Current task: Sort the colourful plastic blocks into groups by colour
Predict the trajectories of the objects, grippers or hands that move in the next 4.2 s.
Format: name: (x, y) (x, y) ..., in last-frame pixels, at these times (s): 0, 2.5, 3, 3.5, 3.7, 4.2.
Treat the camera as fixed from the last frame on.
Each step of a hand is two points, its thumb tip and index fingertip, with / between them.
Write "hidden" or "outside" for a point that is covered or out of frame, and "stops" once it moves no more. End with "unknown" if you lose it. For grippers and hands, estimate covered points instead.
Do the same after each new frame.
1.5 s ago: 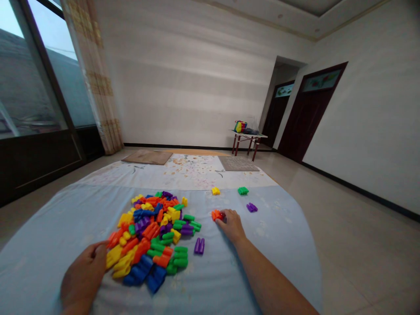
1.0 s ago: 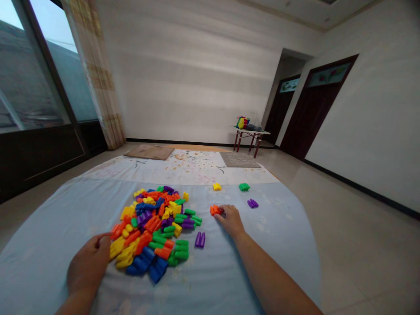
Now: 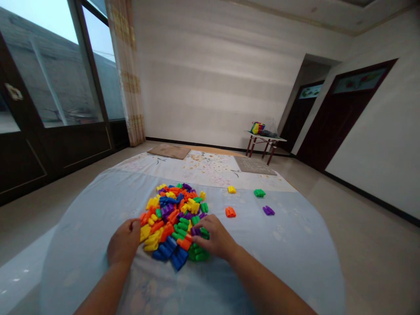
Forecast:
orange plastic block: (185, 242) (243, 212) (233, 223) stops
right hand: (193, 240)/(194, 231) (243, 217)/(243, 210) (235, 229)/(235, 223) (235, 224)/(236, 217) (235, 224)/(233, 221) (197, 230)/(192, 225)

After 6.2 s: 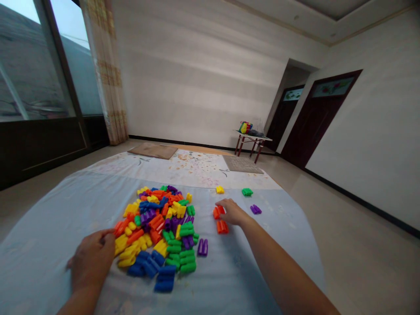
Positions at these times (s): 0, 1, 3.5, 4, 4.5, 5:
green plastic block: (188, 229) (186, 232) (258, 193) stops
right hand: (221, 217)/(215, 206) (188, 243)/(182, 229) (257, 196)/(259, 193) (257, 192)/(257, 189) (196, 231)/(193, 221) (189, 243)/(188, 233)

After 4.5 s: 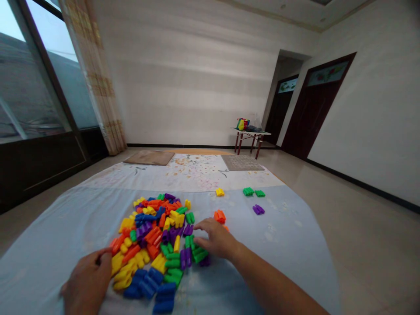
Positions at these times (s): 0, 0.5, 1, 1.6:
right hand: (196, 241)/(192, 230) (188, 256)/(188, 243) (190, 265)/(181, 253) (192, 260)/(187, 244)

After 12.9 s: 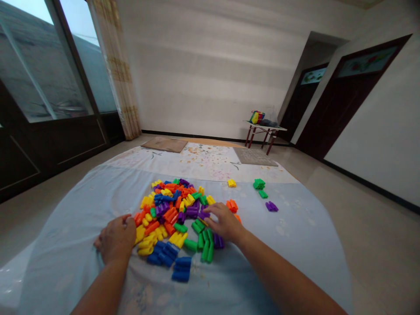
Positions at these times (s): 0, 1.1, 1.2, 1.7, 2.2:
heap of mixed-colour plastic blocks: (172, 220) (174, 220) (176, 220) (181, 220) (179, 221)
left hand: (129, 218)/(130, 218) (151, 217)/(150, 212) (157, 215)/(155, 211) (182, 205)/(186, 203) (163, 191)/(162, 189)
right hand: (204, 221)/(202, 214) (200, 245)/(197, 233) (200, 245)/(197, 234) (202, 241)/(201, 234) (206, 231)/(211, 239)

